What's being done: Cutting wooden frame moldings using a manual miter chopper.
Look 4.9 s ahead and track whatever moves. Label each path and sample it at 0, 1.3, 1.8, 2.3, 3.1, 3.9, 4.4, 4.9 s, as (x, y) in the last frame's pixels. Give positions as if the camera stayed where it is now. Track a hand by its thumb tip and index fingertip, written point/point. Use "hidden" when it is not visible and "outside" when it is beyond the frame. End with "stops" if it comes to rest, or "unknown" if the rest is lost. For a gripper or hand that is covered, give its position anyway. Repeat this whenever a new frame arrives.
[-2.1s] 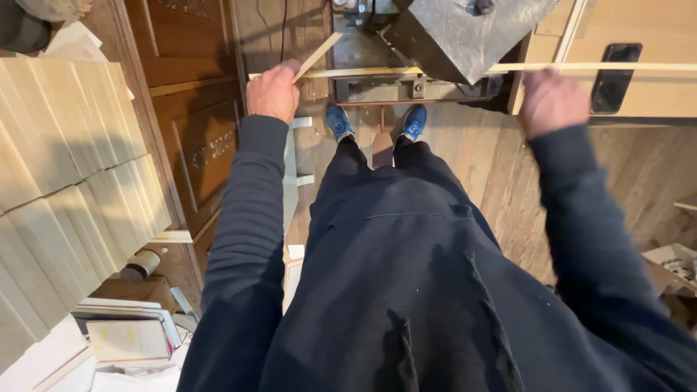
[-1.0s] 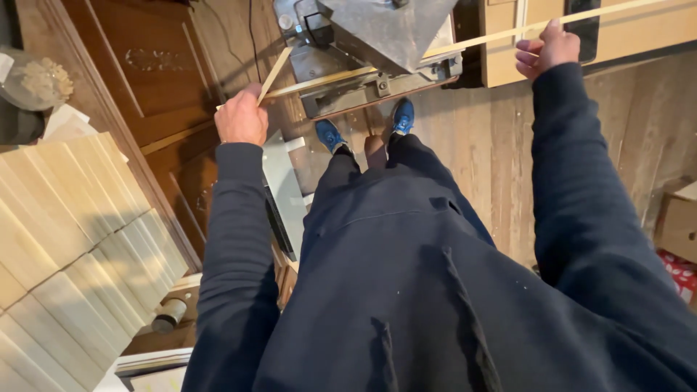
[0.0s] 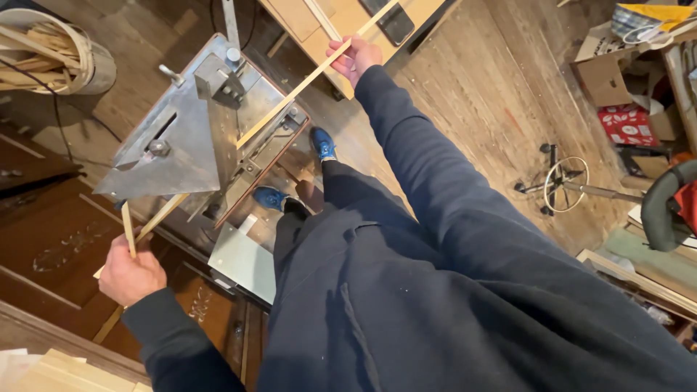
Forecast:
long thin wooden molding strip: (300, 87) (297, 82) (279, 94) (246, 142) (227, 165) (230, 164) (227, 165) (222, 173)
short wooden molding piece: (130, 234) (159, 216) (160, 209) (160, 202) (162, 205) stops
left hand: (141, 235)/(138, 235) (174, 232)/(164, 229) (173, 227)/(163, 223) (167, 232)/(162, 222) (166, 231)/(161, 229) stops
right hand: (357, 36)/(343, 38) (372, 1)/(359, 10) (230, 230)/(196, 220) (200, 208)/(176, 210) (188, 224)/(163, 227) (195, 211)/(169, 219) (196, 212)/(169, 220) (190, 219)/(162, 225)

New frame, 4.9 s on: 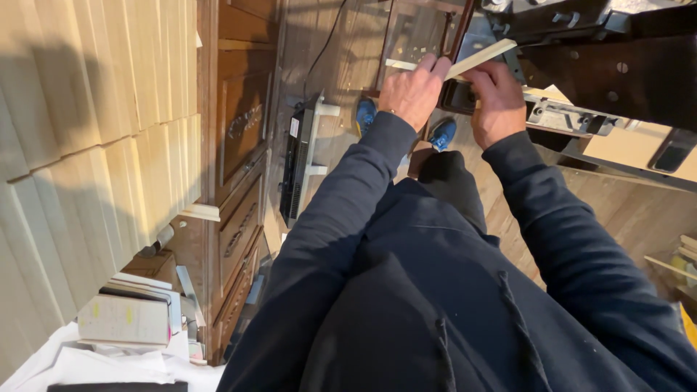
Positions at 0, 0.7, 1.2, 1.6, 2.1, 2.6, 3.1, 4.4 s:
long thin wooden molding strip: (583, 109) (620, 110) (615, 115) (614, 110) (635, 111) (617, 100) (611, 98) (672, 112)
short wooden molding piece: (472, 62) (476, 60) (480, 71) (468, 105) (627, 203) (623, 189) (696, 120) (690, 116)
left hand: (434, 76)/(438, 67) (455, 88)/(443, 65) (442, 86)/(439, 82) (434, 103)/(434, 99) (559, 194)/(562, 195) (599, 183)/(588, 184) (634, 156)/(618, 151) (422, 182)/(428, 168)
right hand: (479, 94)/(466, 71) (482, 89)/(479, 80) (482, 86)/(482, 81) (483, 92)/(480, 82) (469, 94)/(474, 79) (485, 95)/(493, 76) (529, 83)/(535, 70) (466, 95)/(475, 76)

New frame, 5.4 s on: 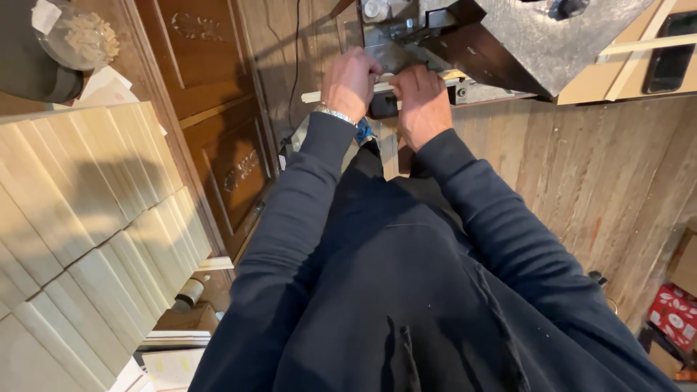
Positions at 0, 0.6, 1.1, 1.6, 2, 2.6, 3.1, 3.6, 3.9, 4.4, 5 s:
long thin wooden molding strip: (566, 54) (586, 47) (581, 56) (580, 56) (578, 59) (576, 60) (578, 59) stops
left hand: (375, 75)/(379, 71) (382, 85)/(381, 75) (380, 90)/(384, 79) (384, 91)/(399, 79) (379, 90)/(397, 82) (373, 90)/(397, 79) (374, 93)/(396, 80) (380, 95)/(407, 79) stops
right hand: (397, 91)/(396, 82) (426, 129)/(421, 106) (592, 63)/(596, 57) (580, 64)/(585, 64) (583, 68)/(594, 72) (580, 65)/(595, 73) (579, 62)/(599, 68) (591, 56)/(604, 61) (588, 52)/(600, 57) (590, 59)/(612, 65) (588, 57)/(607, 64)

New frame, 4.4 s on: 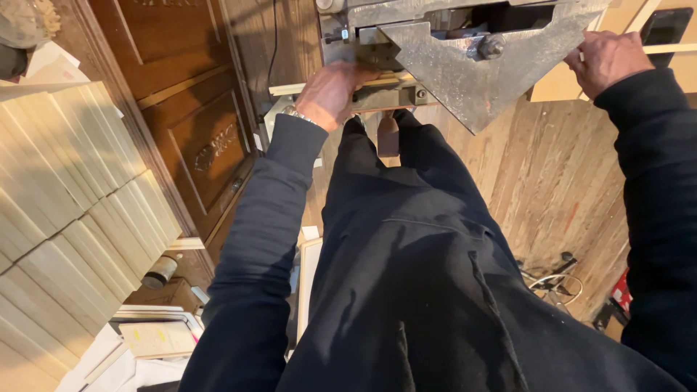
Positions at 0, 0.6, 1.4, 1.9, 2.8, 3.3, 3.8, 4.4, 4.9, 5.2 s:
left hand: (345, 91)/(376, 69) (342, 90)/(375, 69) (347, 90)/(379, 70) (354, 95)/(377, 74) (363, 79)/(374, 68) (361, 80)/(373, 71) (371, 79)/(383, 71) (372, 81)/(382, 71) (376, 77)/(382, 70) (378, 78)/(381, 69)
right hand: (570, 55)/(592, 64) (568, 55)/(587, 62) (571, 58)/(590, 63) (577, 61)/(593, 66) (538, 61)/(526, 50) (544, 63)/(542, 50) (535, 61)/(527, 52) (530, 60)/(521, 49) (530, 58)/(525, 47) (533, 57)/(528, 48)

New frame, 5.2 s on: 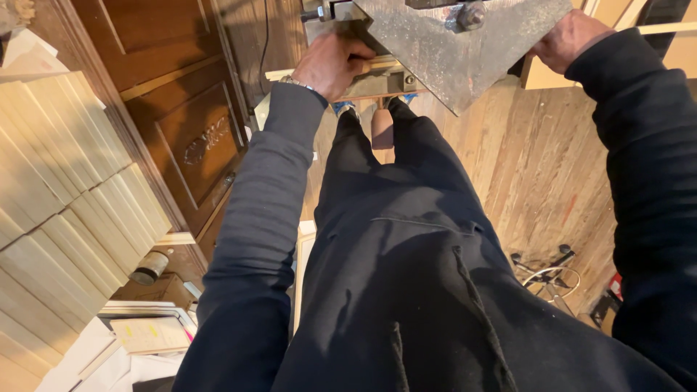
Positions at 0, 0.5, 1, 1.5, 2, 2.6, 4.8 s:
long thin wooden molding strip: (539, 40) (543, 41) (558, 38) (559, 39) (559, 38) (555, 38) hidden
right hand: (527, 41)/(523, 32) (565, 15)/(575, 10) (515, 25)/(514, 12) (482, 35)/(485, 21) (485, 36)/(484, 24) (465, 60)/(467, 39) unknown

